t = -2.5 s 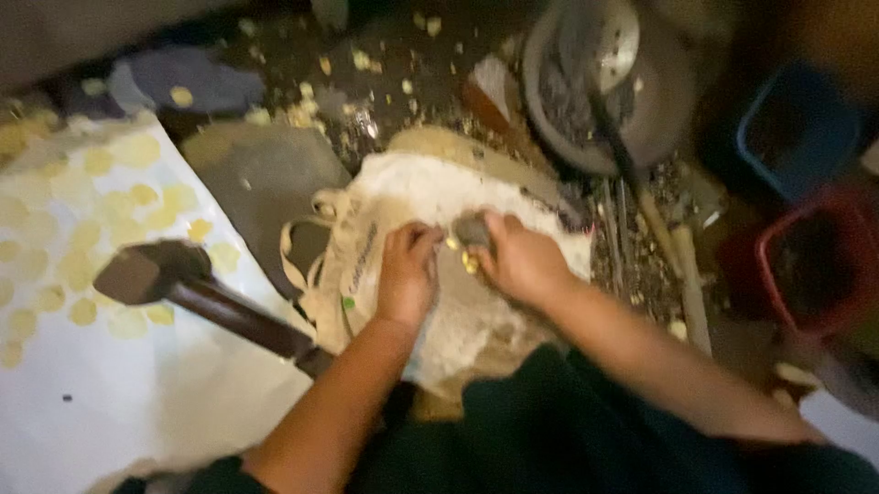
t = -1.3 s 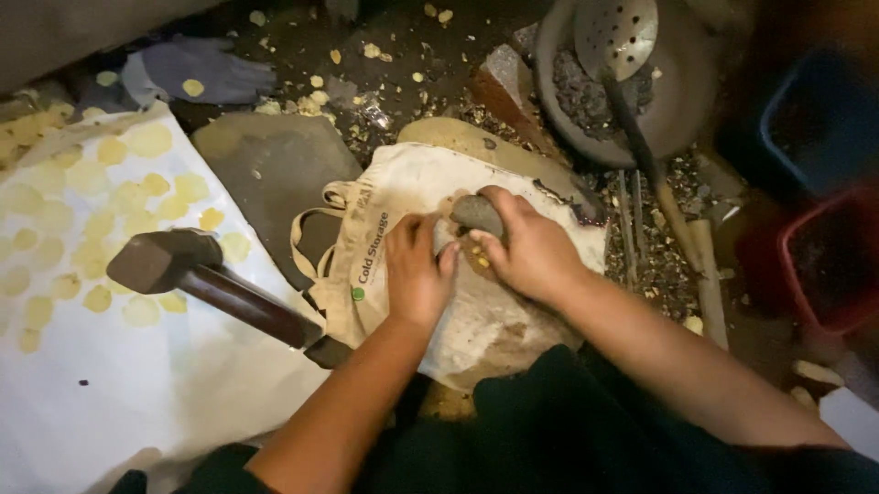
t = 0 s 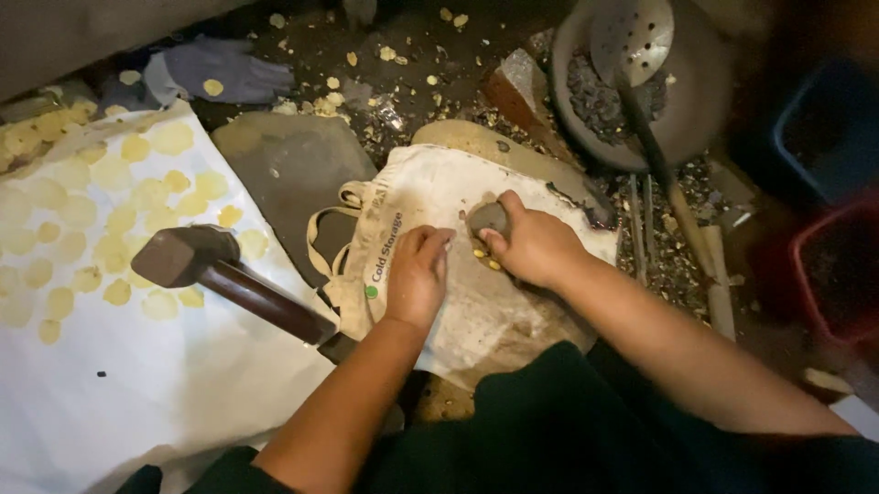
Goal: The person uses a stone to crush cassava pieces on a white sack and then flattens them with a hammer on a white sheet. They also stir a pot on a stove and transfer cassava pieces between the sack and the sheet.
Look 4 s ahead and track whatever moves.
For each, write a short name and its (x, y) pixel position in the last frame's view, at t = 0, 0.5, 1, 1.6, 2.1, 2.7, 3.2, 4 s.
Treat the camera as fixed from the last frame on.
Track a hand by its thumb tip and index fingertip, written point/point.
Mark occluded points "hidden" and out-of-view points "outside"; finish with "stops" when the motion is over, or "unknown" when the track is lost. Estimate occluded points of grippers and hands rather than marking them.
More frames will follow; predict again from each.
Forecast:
round grey stone: (488, 221) (457, 239) (477, 195) (483, 190) stops
handful of pale yellow kernels: (485, 258) (485, 258) (485, 258) (485, 258) (485, 258) (485, 258) (505, 262) (507, 261)
left hand: (443, 251)/(453, 235) (446, 249)/(432, 214) (447, 251)/(439, 218) (476, 248)/(477, 244) (489, 271)/(491, 268) (489, 266)/(499, 257) (491, 244)/(498, 256) (502, 242)/(514, 245)
right hand: (487, 238)/(502, 210) (465, 265)/(467, 230) (491, 218)/(475, 175) (527, 257)/(531, 248) (557, 238)/(552, 232) (641, 128)/(670, 93) (523, 261)/(524, 244) (526, 272)/(530, 260)

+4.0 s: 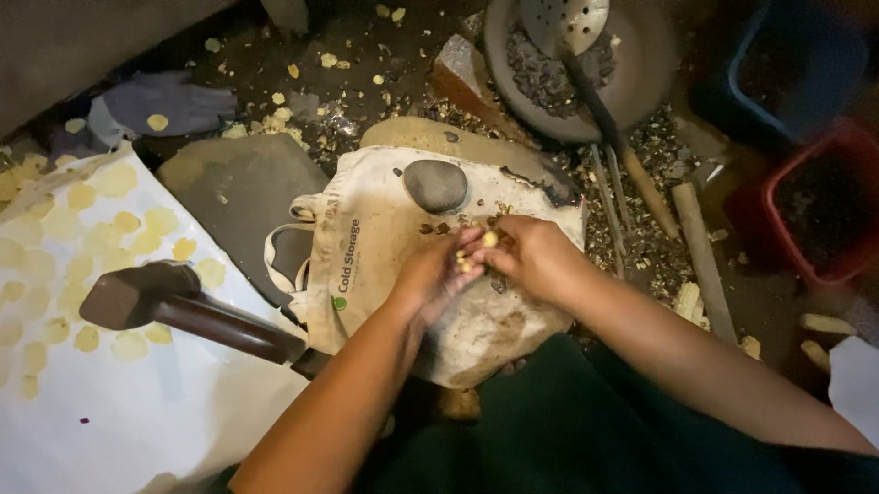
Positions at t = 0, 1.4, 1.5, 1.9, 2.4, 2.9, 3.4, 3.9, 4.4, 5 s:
heavy hammer with brown handle: (179, 310) (155, 343) (143, 343) (109, 367) (103, 368) (73, 363) (80, 354) (53, 367) outside (48, 384)
white plastic sheet with yellow chips: (113, 340) (113, 340) (113, 340) (113, 340) (113, 340) (113, 340) (113, 340) (113, 340) (113, 340) outside
handful of pale yellow kernels: (474, 251) (126, 344) (135, 342) (109, 360) (95, 384) (92, 388) (88, 392) (85, 396) (101, 366) hidden
left hand: (462, 233)/(477, 234) (62, 381)/(56, 377) (75, 384)/(59, 385) (48, 411)/(33, 404) (17, 435)/(9, 432) (34, 405)/(33, 404) (20, 434)/(15, 432) (5, 449)/outside (36, 419)/(21, 420) (78, 447)/outside
right hand: (485, 260)/(490, 247) (152, 370)/(177, 335) (141, 373)/(166, 334) (96, 399)/(138, 362) (105, 394)/(123, 365) (61, 397)/(95, 359) (86, 383)/(97, 345) (59, 396)/(68, 356) outside (60, 411)/(69, 376)

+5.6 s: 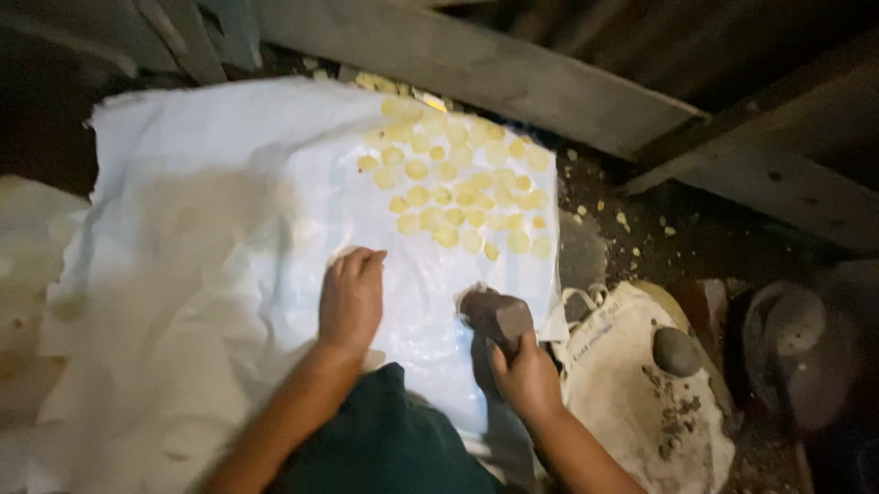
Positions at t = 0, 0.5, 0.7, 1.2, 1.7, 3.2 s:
heavy hammer with brown handle: (504, 332) (508, 279) (559, 216) (437, 245) (421, 236) (382, 235)
white plastic sheet with yellow chips: (316, 261) (315, 259) (315, 259) (298, 264) (619, 287) (619, 287)
left hand: (379, 270)/(385, 253) (409, 249)/(417, 231) (419, 253)/(420, 229) (373, 273)/(348, 247) (370, 253)/(367, 230) (335, 258)/(337, 239)
right hand: (494, 350)/(517, 340) (493, 299)/(513, 301) (525, 246)/(532, 267) (438, 266)/(459, 258) (423, 254)/(445, 250) (388, 258)/(411, 246)

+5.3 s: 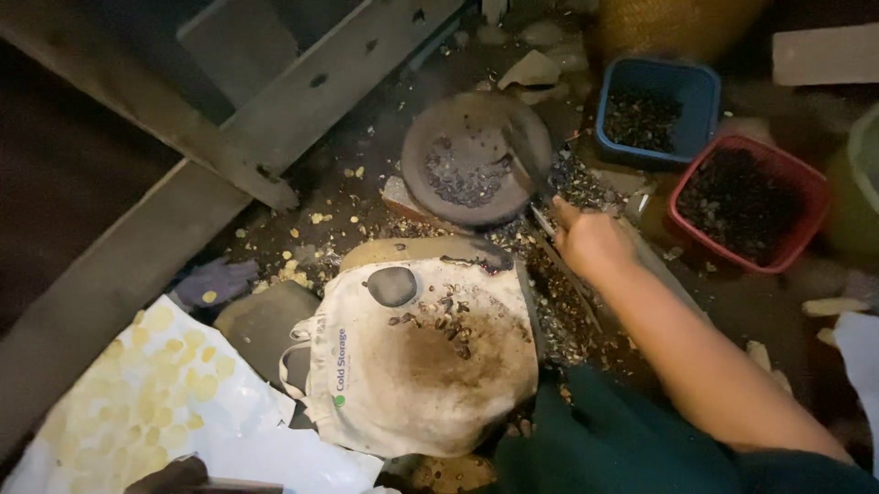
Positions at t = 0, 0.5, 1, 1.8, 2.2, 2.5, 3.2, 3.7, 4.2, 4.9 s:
long-handled slotted metal ladle: (533, 189) (518, 199) (500, 191) (509, 173) (515, 177) (498, 189) (504, 190) (498, 195) (493, 195) (493, 183)
right hand: (564, 236)/(559, 209) (558, 234)/(560, 235) (551, 238)/(557, 224) (556, 235)/(564, 224) (570, 213)/(573, 214) (566, 217)/(558, 217) (564, 234)/(565, 225) (573, 227)/(563, 217) (554, 233)/(561, 223) (554, 231)/(561, 219)

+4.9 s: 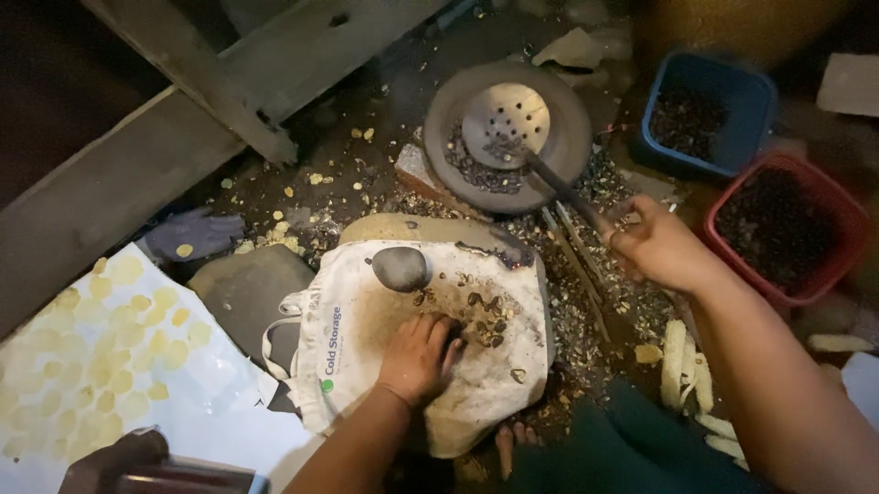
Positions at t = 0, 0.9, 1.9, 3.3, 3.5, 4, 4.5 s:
round grey stone: (400, 268) (400, 268) (400, 268) (400, 268) (400, 268) (396, 266) (449, 308)
long-handled slotted metal ladle: (544, 173) (557, 162) (484, 275) (567, 160) (564, 155) (550, 165) (550, 165)
scoop of dark roasted nuts: (504, 148) (513, 139) (414, 283) (424, 312) (426, 324) (412, 324) (410, 327)
left hand: (460, 342)/(453, 322) (460, 342)/(451, 323) (445, 339)/(362, 310) (424, 331)/(426, 306) (427, 337)/(427, 313) (425, 324)/(416, 318) (416, 332)/(412, 317)
right hand: (600, 236)/(606, 224) (617, 234)/(634, 198) (623, 376)/(612, 335) (619, 256)/(610, 218) (610, 239)/(610, 214) (403, 291)/(384, 263) (446, 328)/(438, 288)

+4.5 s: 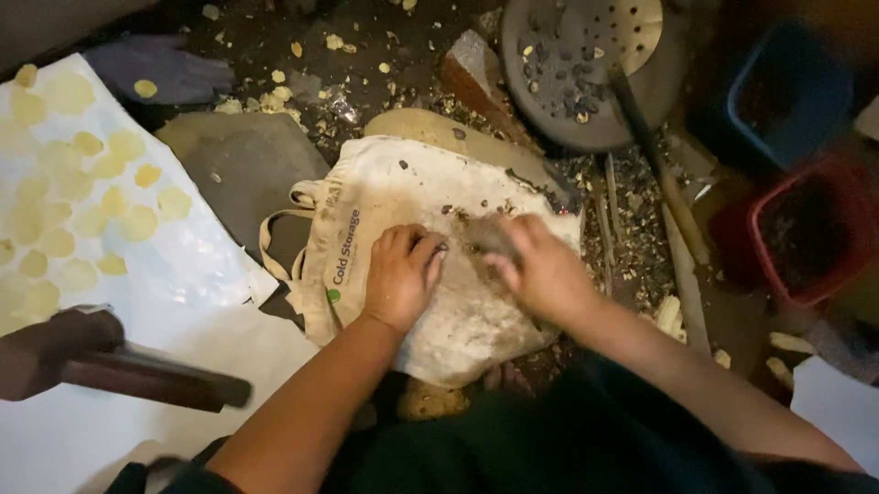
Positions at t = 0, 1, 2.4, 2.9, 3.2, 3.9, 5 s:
round grey stone: (490, 240) (489, 228) (476, 224) (466, 227) (479, 241) (463, 243) (466, 225)
scoop of dark roasted nuts: (438, 251) (426, 250) (442, 246) (422, 243) (442, 249) (433, 248) (443, 251)
left hand: (443, 258)/(442, 239) (435, 247)/(432, 240) (449, 251)/(437, 230) (423, 247)/(426, 233) (445, 245)/(438, 237) (432, 240)/(428, 230) (441, 245)/(433, 230)
right hand: (490, 262)/(490, 215) (482, 247)/(492, 214) (474, 246)/(477, 207) (461, 254)/(469, 218) (476, 263)/(477, 227) (464, 263)/(465, 222) (464, 252)/(467, 211)

